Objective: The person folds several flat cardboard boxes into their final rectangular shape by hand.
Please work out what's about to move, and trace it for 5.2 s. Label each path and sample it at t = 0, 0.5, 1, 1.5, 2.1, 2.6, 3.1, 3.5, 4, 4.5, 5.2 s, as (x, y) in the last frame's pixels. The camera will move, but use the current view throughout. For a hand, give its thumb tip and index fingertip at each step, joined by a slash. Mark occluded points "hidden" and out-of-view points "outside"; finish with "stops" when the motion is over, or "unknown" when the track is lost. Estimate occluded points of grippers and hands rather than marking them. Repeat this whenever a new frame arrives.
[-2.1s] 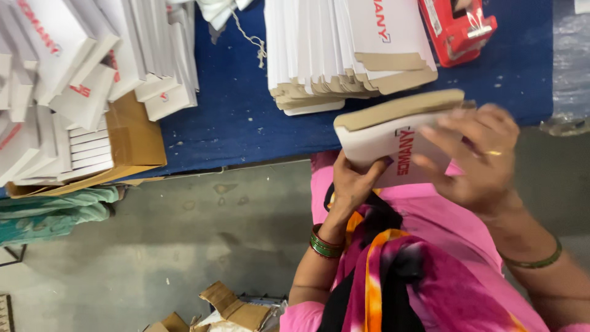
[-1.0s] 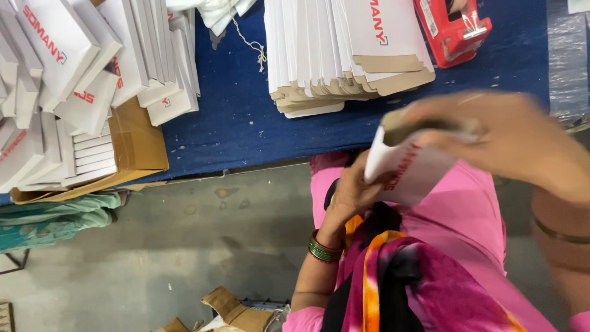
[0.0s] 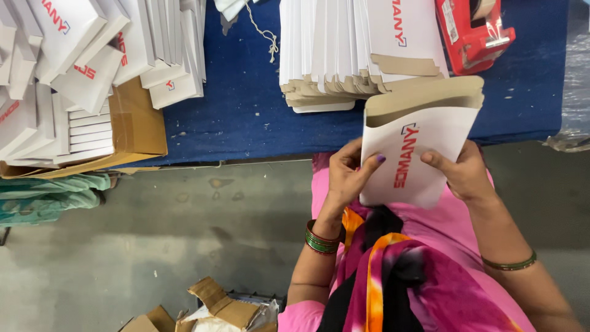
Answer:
white SOMANY cardboard box: (417, 146) (430, 131) (424, 126) (426, 131) (425, 129) (406, 128) (392, 148) (402, 152) (405, 139) (408, 168) (401, 178)
left hand: (378, 159)/(373, 139) (378, 157)/(376, 136) (381, 176)/(381, 158) (384, 165)/(377, 131) (381, 159)/(372, 125) (367, 174)/(368, 155) (357, 158)/(354, 135) (364, 161)/(363, 140) (366, 175)/(364, 148) (366, 163)/(358, 128) (369, 173)/(369, 155)
right hand: (424, 155)/(424, 137) (433, 148)/(434, 123) (437, 135)/(436, 113) (440, 139)/(436, 112) (437, 136)/(434, 112) (413, 161)/(418, 145) (414, 161)/(417, 140) (427, 153)/(428, 130) (428, 151)/(440, 124) (431, 162)/(466, 122) (432, 164)/(445, 148)

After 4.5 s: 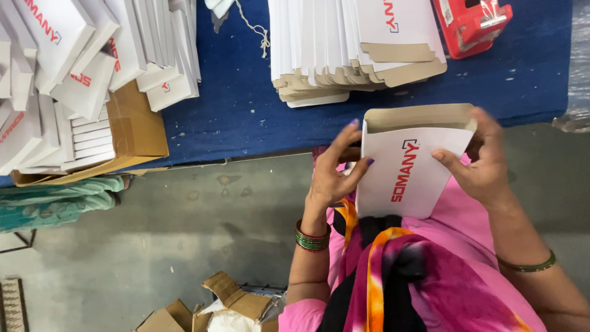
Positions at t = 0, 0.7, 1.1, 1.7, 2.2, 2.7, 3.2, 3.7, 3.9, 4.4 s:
white SOMANY cardboard box: (410, 163) (403, 173) (399, 175) (405, 183) (411, 186) (415, 188) (420, 195) (422, 194) (422, 197) (422, 191)
left hand: (366, 160)/(355, 125) (369, 171)/(367, 153) (359, 161)/(358, 155) (365, 160)/(368, 148) (388, 176)/(386, 153) (389, 178)/(389, 163) (385, 185)/(390, 167) (382, 187)/(397, 177) (383, 200)/(396, 185) (393, 197)/(390, 186)
right hand: (434, 154)/(469, 112) (436, 156)/(448, 139) (441, 162)/(443, 145) (456, 155)/(454, 143) (452, 160)/(454, 144) (457, 171)/(449, 155) (448, 187)/(450, 168) (464, 187)/(457, 175) (473, 194)/(461, 184) (456, 185)/(457, 174)

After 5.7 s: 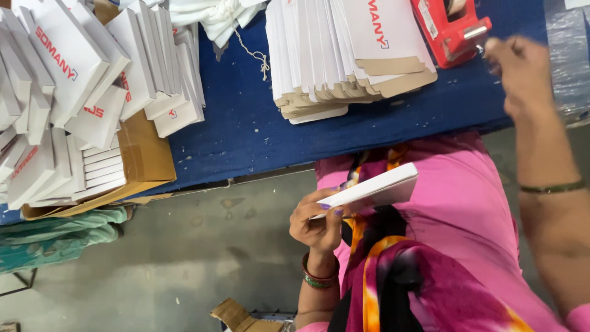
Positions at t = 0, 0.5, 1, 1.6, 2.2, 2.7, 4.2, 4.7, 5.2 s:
white SOMANY cardboard box: (371, 191) (375, 184) (397, 160) (397, 166) (365, 161) (363, 146) hidden hidden hidden
white SOMANY cardboard box: (378, 21) (378, 21) (378, 21) (378, 21) (378, 21) (378, 21) (352, 127) (420, 147) (441, 181)
piece of clear tape: (480, 49) (436, 94) (409, 182) hidden hidden hidden hidden hidden hidden
left hand: (338, 203)/(326, 204) (346, 195)/(333, 197) (388, 185)/(376, 196) (406, 197)/(394, 211) (343, 184)/(334, 162) (298, 173)/(287, 148) (344, 172)/(334, 142) (384, 187)/(392, 166) (404, 216)/(415, 172)
right hand: (492, 39)/(493, 50) (457, 94)/(455, 100) (419, 183)/(418, 174) (413, 174)/(442, 112) (369, 165)/(392, 107) (387, 162)/(391, 155) (447, 126)/(457, 110) (411, 179)/(413, 152) (435, 199)/(424, 180)

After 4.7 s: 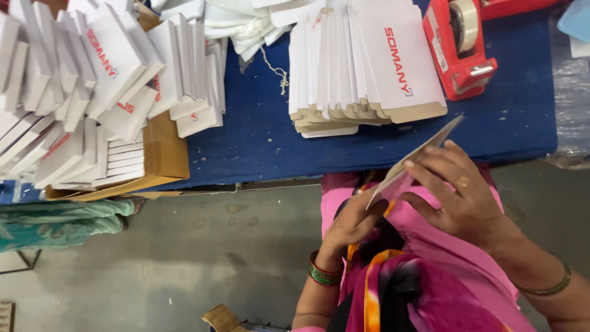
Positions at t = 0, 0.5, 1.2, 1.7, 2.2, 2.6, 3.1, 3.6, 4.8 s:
white SOMANY cardboard box: (413, 164) (427, 189) (405, 193) (348, 129) (365, 148) (422, 198) (408, 185) (414, 197) (412, 186)
left hand: (381, 204)/(390, 185) (398, 234)/(412, 192) (390, 170)/(441, 185) (312, 140)/(348, 113) (320, 145)/(345, 127) (376, 228)/(342, 162) (389, 203)/(386, 182) (405, 240)/(390, 175) (397, 217)/(396, 192)
right hand: (407, 197)/(410, 171) (429, 220)/(419, 201) (413, 177)/(402, 169) (401, 128)/(399, 79) (436, 181)/(409, 165) (475, 183)/(432, 163) (419, 189)/(421, 147) (418, 209)/(424, 208) (431, 191)/(420, 163)

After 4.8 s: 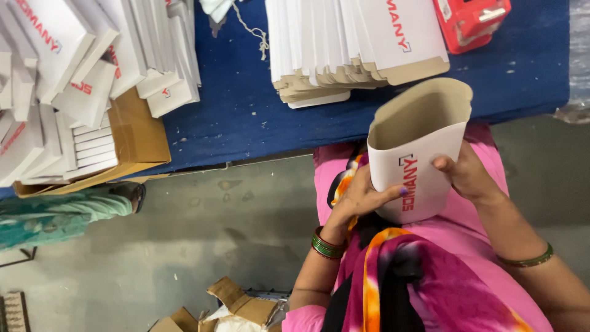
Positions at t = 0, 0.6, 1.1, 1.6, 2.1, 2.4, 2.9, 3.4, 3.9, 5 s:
white SOMANY cardboard box: (417, 157) (402, 152) (398, 137) (405, 137) (406, 167) (410, 157) (390, 157) (378, 122) (397, 135) (399, 172)
left hand: (401, 190)/(399, 163) (375, 149)/(372, 136) (365, 151)/(362, 132) (368, 168)/(365, 146) (383, 162)/(377, 140) (386, 169)/(366, 132) (361, 164)/(361, 145) (363, 168)/(360, 145) (365, 180)/(360, 153) (360, 168)/(355, 159)
right hand: (438, 161)/(424, 130) (414, 157)/(413, 138) (417, 171)/(413, 149) (426, 150)/(427, 132) (423, 144)/(427, 125) (430, 140)/(436, 113) (419, 177)/(413, 144) (418, 167)/(417, 145) (431, 155)/(436, 141) (432, 162)/(443, 146)

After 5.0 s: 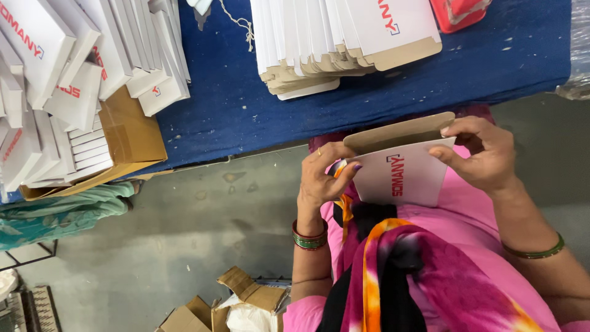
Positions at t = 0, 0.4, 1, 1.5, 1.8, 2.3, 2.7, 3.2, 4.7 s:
white SOMANY cardboard box: (400, 164) (404, 169) (407, 176) (419, 181) (424, 181) (420, 182) (419, 181) (418, 180) (426, 181)
left hand: (359, 162)/(352, 153) (356, 160)/(354, 138) (376, 174)/(373, 153) (380, 182)/(389, 161) (389, 186)/(398, 165) (379, 181)/(390, 167) (400, 189)/(405, 164) (385, 186)/(404, 168) (378, 174)/(391, 162)
right hand: (435, 152)/(447, 134) (454, 144)/(455, 129) (455, 156)/(454, 137) (453, 181)/(450, 155) (438, 173)/(449, 156) (453, 186)/(442, 172) (434, 171)/(436, 157) (450, 170)/(426, 163) (459, 168)/(454, 159)

